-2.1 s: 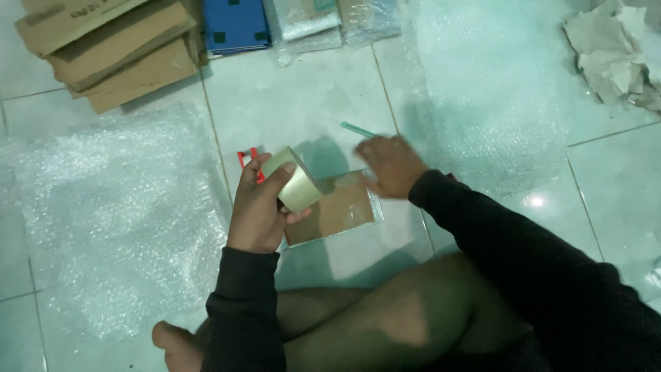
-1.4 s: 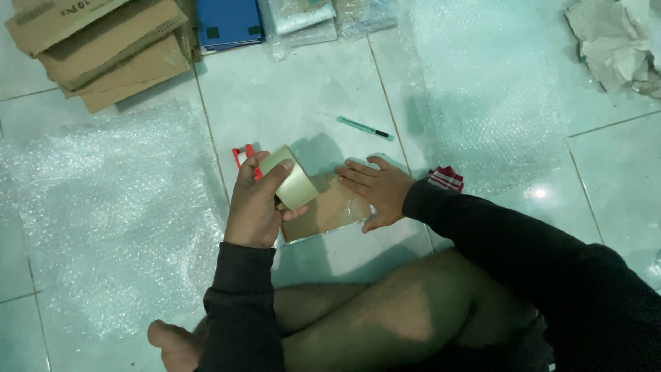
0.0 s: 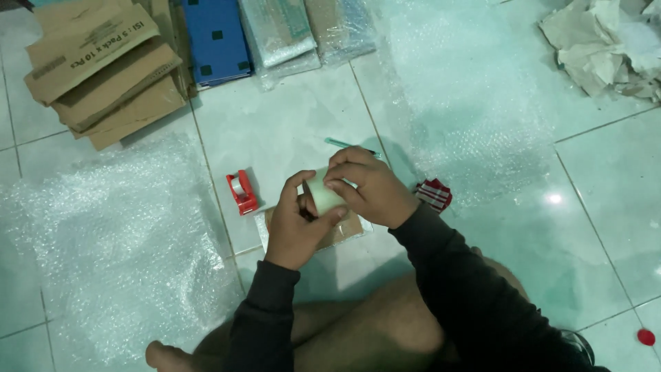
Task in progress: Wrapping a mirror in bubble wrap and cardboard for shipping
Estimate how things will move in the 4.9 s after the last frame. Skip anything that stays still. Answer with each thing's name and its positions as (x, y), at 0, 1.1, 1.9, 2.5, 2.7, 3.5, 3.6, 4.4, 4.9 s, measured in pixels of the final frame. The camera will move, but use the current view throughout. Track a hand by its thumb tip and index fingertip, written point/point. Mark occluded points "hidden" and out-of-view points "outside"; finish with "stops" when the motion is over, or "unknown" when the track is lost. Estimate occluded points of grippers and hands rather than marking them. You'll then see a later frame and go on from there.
roll of clear packing tape: (323, 193) (325, 205) (326, 208) (321, 207) (330, 196) (365, 201) (364, 224) (339, 254) (337, 244)
mirror wrapped in bubble wrap and cardboard: (313, 223) (313, 223) (313, 223) (313, 223) (313, 223) (316, 219) (314, 214) (330, 186) (337, 174)
left hand: (343, 212)/(313, 175) (315, 193)/(319, 181) (319, 191)/(320, 187) (322, 195)/(313, 185) (300, 202)/(277, 170) (298, 248)/(254, 201) (285, 230)/(241, 199) (290, 208)/(283, 207) (295, 205)/(291, 194)
right hand: (330, 181)/(325, 180) (323, 179)/(315, 175) (319, 185)/(314, 179) (316, 177)/(309, 176) (334, 157)/(330, 155) (364, 153)/(361, 152) (357, 176)/(352, 171) (331, 221)/(325, 219) (325, 230)/(320, 223)

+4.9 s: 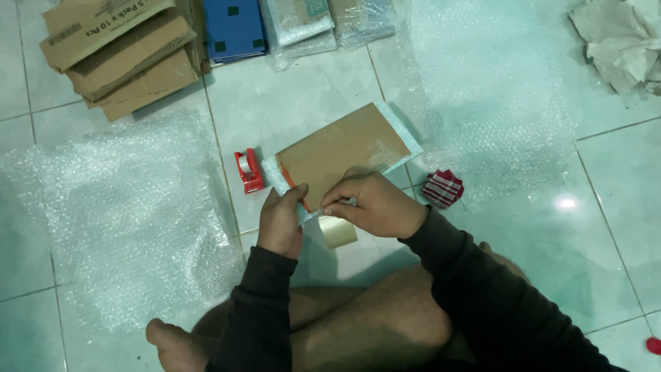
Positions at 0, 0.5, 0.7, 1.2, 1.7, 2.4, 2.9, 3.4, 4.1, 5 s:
roll of clear packing tape: (337, 227) (337, 235) (334, 230) (313, 238) (320, 240) (317, 233) (319, 232) (332, 227) (334, 224) (333, 219)
mirror wrapped in bubble wrap and cardboard: (342, 157) (350, 160) (337, 152) (301, 136) (291, 140) (322, 134) (329, 135) (336, 136) (333, 131) (332, 121)
left hand: (298, 188)/(295, 176) (304, 192)/(298, 172) (300, 187)/(289, 165) (281, 180)/(254, 165) (277, 183)/(250, 166) (284, 180)/(275, 159) (287, 180)/(278, 155) (286, 182)/(282, 161) (282, 177)/(280, 159) (284, 177)/(282, 156)
right hand: (326, 212)/(321, 205) (326, 202)/(323, 203) (325, 206)/(318, 207) (313, 193)/(306, 191) (318, 184)/(312, 189) (307, 197)/(301, 195) (302, 189)/(298, 186) (302, 181)/(300, 179) (300, 176)/(300, 172) (300, 171)/(300, 167)

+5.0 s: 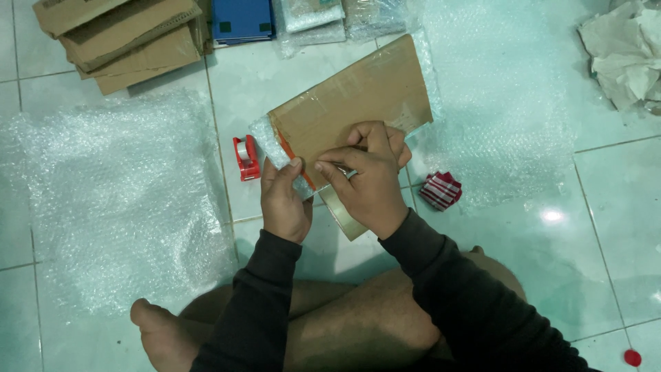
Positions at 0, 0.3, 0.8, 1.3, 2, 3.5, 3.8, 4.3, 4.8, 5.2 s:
mirror wrapped in bubble wrap and cardboard: (348, 113) (348, 113) (349, 112) (356, 118) (355, 127) (387, 154) (382, 142) (373, 141) (376, 152) (373, 150)
left hand: (294, 165)/(293, 144) (295, 166)/(292, 145) (296, 162)/(292, 142) (298, 169)/(294, 149) (296, 171)/(294, 147) (322, 173)/(324, 146) (316, 175)/(312, 145) (302, 173)/(296, 148) (298, 172)/(293, 142) (302, 172)/(294, 141)
right hand: (315, 159)/(317, 155) (314, 160)/(316, 157) (313, 161)/(318, 157) (321, 169)/(375, 112) (323, 186)/(364, 125) (329, 182)/(361, 114) (326, 208)/(361, 92) (333, 209)/(347, 106) (335, 211)/(349, 106) (328, 191)/(348, 107)

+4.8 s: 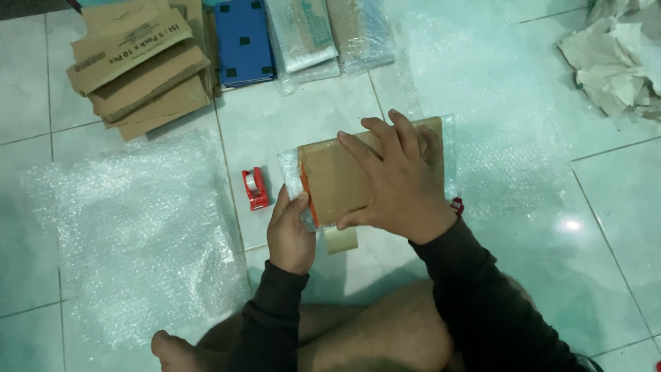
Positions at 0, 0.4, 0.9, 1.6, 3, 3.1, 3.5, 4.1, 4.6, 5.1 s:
roll of clear packing tape: (341, 238) (341, 237) (310, 214) (311, 208) hidden hidden hidden (342, 201) (328, 196) (325, 187)
mirror wrapped in bubble wrap and cardboard: (370, 174) (367, 172) (301, 132) (299, 125) (350, 158) (350, 158) (354, 143) (341, 156) (313, 166) (313, 166)
left hand: (300, 198)/(295, 170) (303, 197)/(295, 169) (248, 182)/(242, 160) (255, 168)/(253, 157) (293, 189)/(288, 171) (292, 190)/(287, 173) (310, 183)/(277, 169) (315, 197)/(316, 173) (266, 183)/(281, 187) (271, 185)/(277, 177)
right hand: (334, 232)/(339, 136) (327, 213)/(338, 136) (317, 238)/(324, 203) (316, 214)/(314, 208) (341, 208)/(330, 180) (338, 211)/(329, 181) (338, 172)/(340, 165) (341, 166)/(345, 165) (317, 220)/(332, 167) (310, 207)/(325, 160)

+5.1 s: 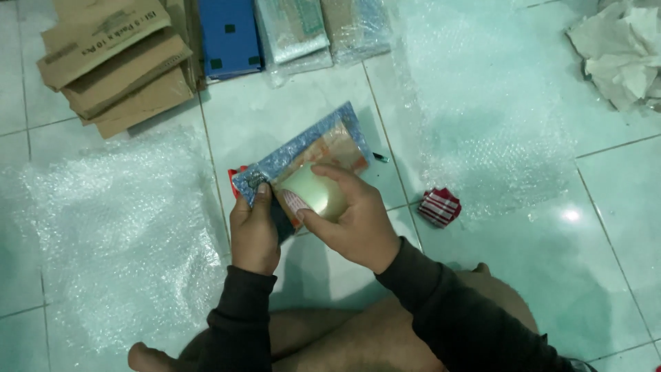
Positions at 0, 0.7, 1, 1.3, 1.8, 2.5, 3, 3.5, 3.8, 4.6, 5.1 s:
roll of clear packing tape: (313, 193) (316, 231) (312, 242) (313, 246) (311, 248) (311, 247) (325, 238) (339, 234) (355, 226) (329, 223) (322, 234)
mirror wrapped in bubble wrap and cardboard: (305, 168) (302, 171) (300, 164) (299, 155) (294, 156) (301, 154) (333, 173) (349, 178) (352, 175) (346, 208) (342, 228)
left hand: (261, 188)/(268, 180) (246, 186)/(259, 187) (234, 184)/(247, 178) (230, 178)/(243, 169) (226, 186)/(236, 173) (223, 185)/(235, 173) (250, 191)/(255, 178) (302, 209)/(304, 196) (314, 208)/(322, 197) (296, 200)/(301, 210) (297, 214)/(276, 215)
right hand: (298, 214)/(313, 165) (300, 258)/(322, 193) (312, 261)/(330, 198) (311, 259)/(333, 198) (316, 256)/(333, 201) (300, 260)/(320, 217) (313, 234)/(314, 208) (328, 219)/(337, 197) (340, 209)/(351, 187) (316, 233)/(340, 202) (301, 248)/(329, 220)

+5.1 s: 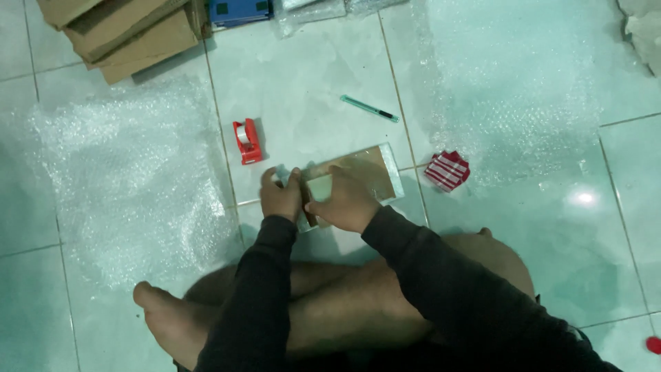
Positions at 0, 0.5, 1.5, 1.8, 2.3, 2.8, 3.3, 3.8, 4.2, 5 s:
roll of clear packing tape: (320, 189) (318, 207) (328, 227) (323, 229) (329, 233) (336, 231) (337, 233) (340, 237) (361, 227) (231, 190)
mirror wrapped in bubble wrap and cardboard: (342, 185) (343, 197) (349, 207) stops
green utility knife: (370, 109) (370, 109) (315, 129) (326, 167) (304, 164) (299, 166) (297, 170) (319, 121) (338, 123) (299, 156)
left hand: (296, 168)/(274, 169) (319, 189)/(308, 193) (331, 212)/(321, 201) (330, 214)/(318, 205) (329, 215)/(321, 211) (336, 214)/(324, 214) (339, 213)/(323, 218) (343, 221)/(321, 221) (368, 222)/(350, 200) (216, 196)/(221, 167)
right hand: (298, 201)/(328, 175) (303, 221)/(334, 174) (373, 139)/(365, 142) (368, 172)/(375, 172) (349, 176)/(359, 175) (344, 177)/(356, 176) (345, 179)/(357, 180) (364, 133)/(370, 131) (372, 135)/(382, 124) (350, 245)/(315, 209)

